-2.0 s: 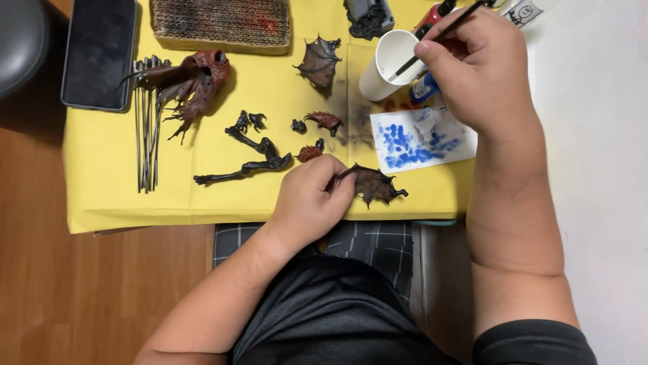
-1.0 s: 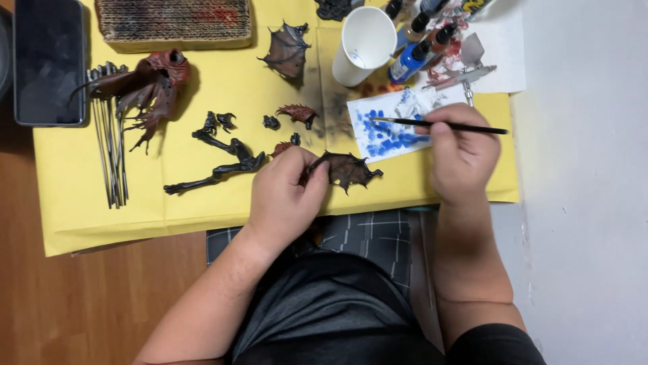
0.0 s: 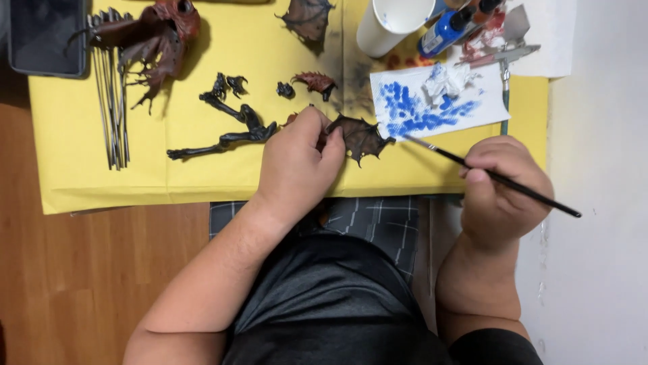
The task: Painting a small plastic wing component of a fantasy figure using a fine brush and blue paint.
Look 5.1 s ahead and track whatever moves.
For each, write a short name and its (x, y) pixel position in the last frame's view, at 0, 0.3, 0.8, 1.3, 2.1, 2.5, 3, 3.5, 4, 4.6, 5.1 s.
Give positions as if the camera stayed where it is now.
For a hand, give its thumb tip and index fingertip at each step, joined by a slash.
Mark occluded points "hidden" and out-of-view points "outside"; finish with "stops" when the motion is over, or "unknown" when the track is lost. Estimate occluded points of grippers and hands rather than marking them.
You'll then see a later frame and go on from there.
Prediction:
black fine paintbrush: (490, 174) (454, 184) (447, 183) (458, 184) (464, 209) (468, 206) (473, 201) (448, 190) (448, 193) (485, 193) (494, 193)
dark plastic bat-like wing: (360, 137) (358, 139) (358, 140) (358, 142) (357, 142) (358, 142) (359, 145) (358, 148) (358, 147) (364, 146) (370, 147)
right hand: (471, 162)/(469, 165) (437, 168)/(432, 172) (433, 170)/(424, 173) (442, 171)/(435, 173) (445, 194)/(437, 193) (455, 191)/(441, 192) (453, 185)/(448, 182) (436, 176)/(426, 177) (435, 179)/(424, 178) (469, 174)/(460, 174) (476, 174)/(461, 180)

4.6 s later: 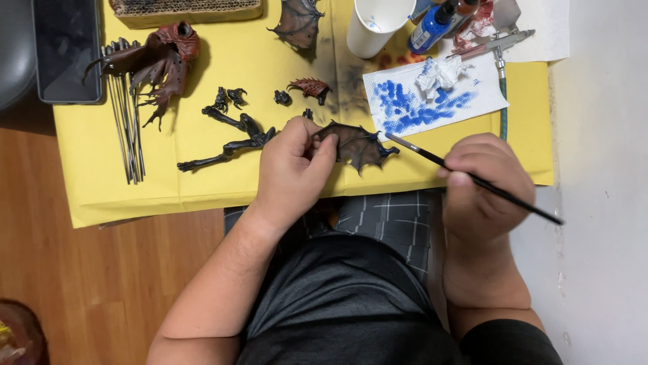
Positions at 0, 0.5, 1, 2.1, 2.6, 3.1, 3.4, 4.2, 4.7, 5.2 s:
black fine paintbrush: (475, 179) (484, 179) (531, 176) (532, 176) (512, 172) (528, 170) (528, 179) (527, 179) (538, 187) (549, 202)
dark plastic bat-like wing: (356, 145) (361, 145) (371, 177) (372, 189) (373, 192) (375, 196) (374, 197) (374, 195) (374, 206) (360, 205)
left hand: (330, 140)/(317, 150) (334, 142)/(325, 149) (341, 181)/(334, 189) (338, 201)/(350, 187) (337, 205)/(351, 189) (336, 208)/(352, 194) (336, 208)/(352, 192) (336, 208)/(352, 193) (333, 223)/(355, 206) (316, 219)/(335, 202)
right hand: (456, 162)/(450, 163) (464, 162)/(451, 169) (504, 174)/(496, 168) (507, 177)/(498, 173) (485, 167)/(482, 168) (496, 164)/(492, 166) (497, 178)/(488, 176) (492, 170)/(484, 181) (501, 175)/(491, 186) (514, 192)/(494, 198)

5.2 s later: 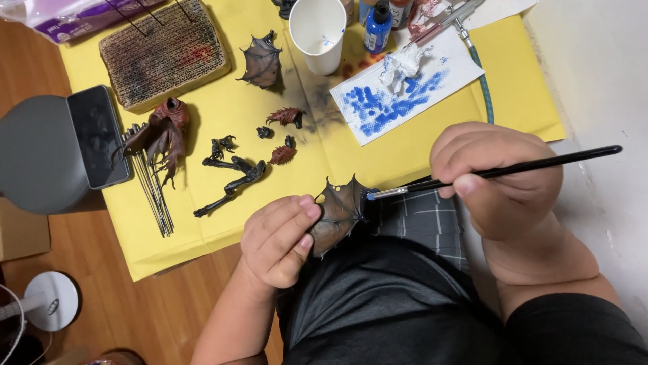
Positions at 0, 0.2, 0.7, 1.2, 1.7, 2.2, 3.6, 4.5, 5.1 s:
black fine paintbrush: (494, 172) (477, 188) (485, 194) (477, 198) (469, 200) (467, 166) (457, 128) (437, 147) (412, 142)
left hand: (301, 234)/(313, 216) (301, 235)/(311, 217) (302, 233)/(313, 214) (302, 229)/(313, 210) (304, 229)/(315, 210) (306, 234)/(318, 214) (306, 236)/(318, 216) (318, 241)/(330, 224) (304, 226)/(314, 209)
right hand: (454, 172)/(446, 180) (439, 188)/(432, 198) (449, 196)/(439, 202) (441, 201)/(433, 205) (432, 202)/(424, 207) (434, 174)/(423, 180) (431, 129)/(421, 143) (405, 149)/(398, 166) (379, 145)/(376, 150)

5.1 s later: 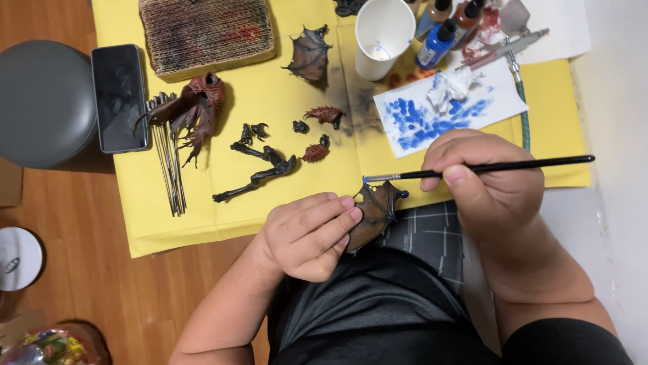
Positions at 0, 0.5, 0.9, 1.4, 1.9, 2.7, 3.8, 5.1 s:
black fine paintbrush: (479, 168) (463, 149) (457, 153) (464, 160) (477, 169) (483, 169) (481, 183) (450, 193)
dark plastic bat-like wing: (373, 213) (355, 199) (354, 197) (353, 195) (350, 192) (346, 182) (340, 187) (346, 198)
left hand: (339, 231)/(355, 216) (325, 221)/(337, 203) (324, 217)/(337, 201) (322, 215)/(335, 198) (320, 212)/(333, 195) (316, 199)/(323, 182) (322, 185)/(325, 183) (340, 179)/(332, 179)
right hand: (445, 165)/(434, 169) (431, 149)/(421, 152) (427, 152)/(417, 155) (432, 159)/(421, 163) (444, 166)/(434, 172) (450, 167)/(440, 173) (455, 171)/(442, 177) (424, 185)/(417, 183)

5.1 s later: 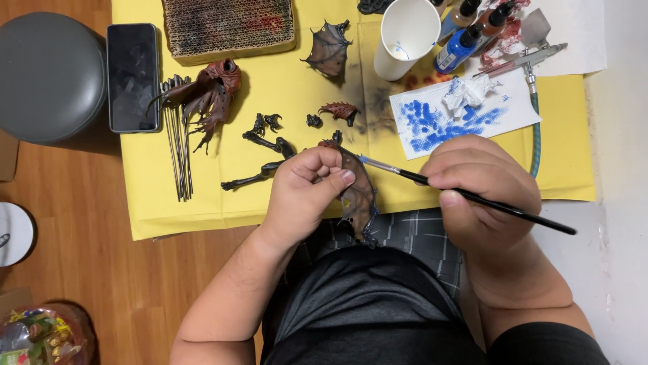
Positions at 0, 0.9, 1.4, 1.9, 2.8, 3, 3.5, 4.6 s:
black fine paintbrush: (467, 195) (479, 208) (474, 190) (458, 189) (480, 153) (489, 155) (493, 163) (521, 174)
dark plastic bat-like wing: (356, 195) (352, 193) (359, 199) (362, 207) (362, 214) (362, 214) (360, 211) (361, 169)
left hand: (351, 175)/(343, 174) (347, 174)/(342, 171) (355, 183)/(353, 180) (360, 191)/(360, 186) (361, 195)/(361, 191) (360, 194)/(360, 191) (360, 192)/(358, 188) (340, 161)/(325, 163)
right hand: (442, 185)/(433, 183) (449, 199)/(439, 198) (448, 177)/(437, 176) (435, 178)/(426, 174) (461, 150)/(449, 150) (468, 155)/(457, 154) (473, 160)/(459, 159) (496, 173)/(503, 161)

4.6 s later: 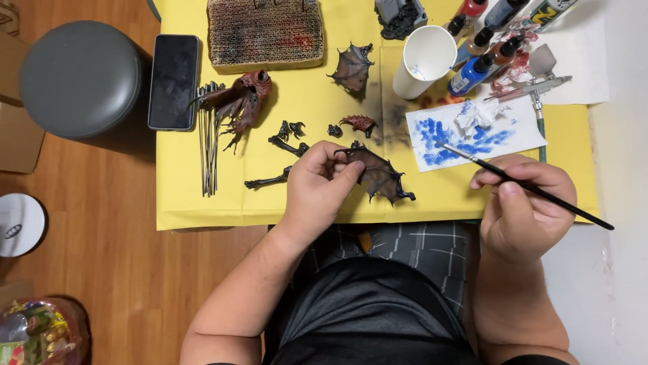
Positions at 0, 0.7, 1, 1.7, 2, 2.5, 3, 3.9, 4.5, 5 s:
black fine paintbrush: (528, 187) (471, 202) (466, 196) (491, 187) (488, 181) (554, 146) (527, 174) (488, 209) (461, 199) (458, 204)
dark plastic bat-like wing: (378, 174) (383, 175) (387, 176) (387, 181) (386, 181) (394, 180) (399, 183) (392, 164) stops
left hand: (358, 166)/(345, 166) (361, 167)/(343, 178) (357, 170)/(344, 177) (362, 173)/(344, 183) (361, 173)/(345, 184) (371, 173)/(361, 187) (375, 172)/(367, 185) (373, 167)/(356, 180) (371, 166)/(364, 176) (372, 167)/(364, 177)
right hand: (505, 185)/(512, 174) (448, 188)/(444, 184) (438, 181)/(435, 181) (464, 179)/(462, 177) (463, 173)/(459, 173) (538, 139)/(543, 133) (510, 170)/(507, 164) (475, 198)/(473, 200) (447, 190)/(447, 188) (443, 196)/(444, 195)

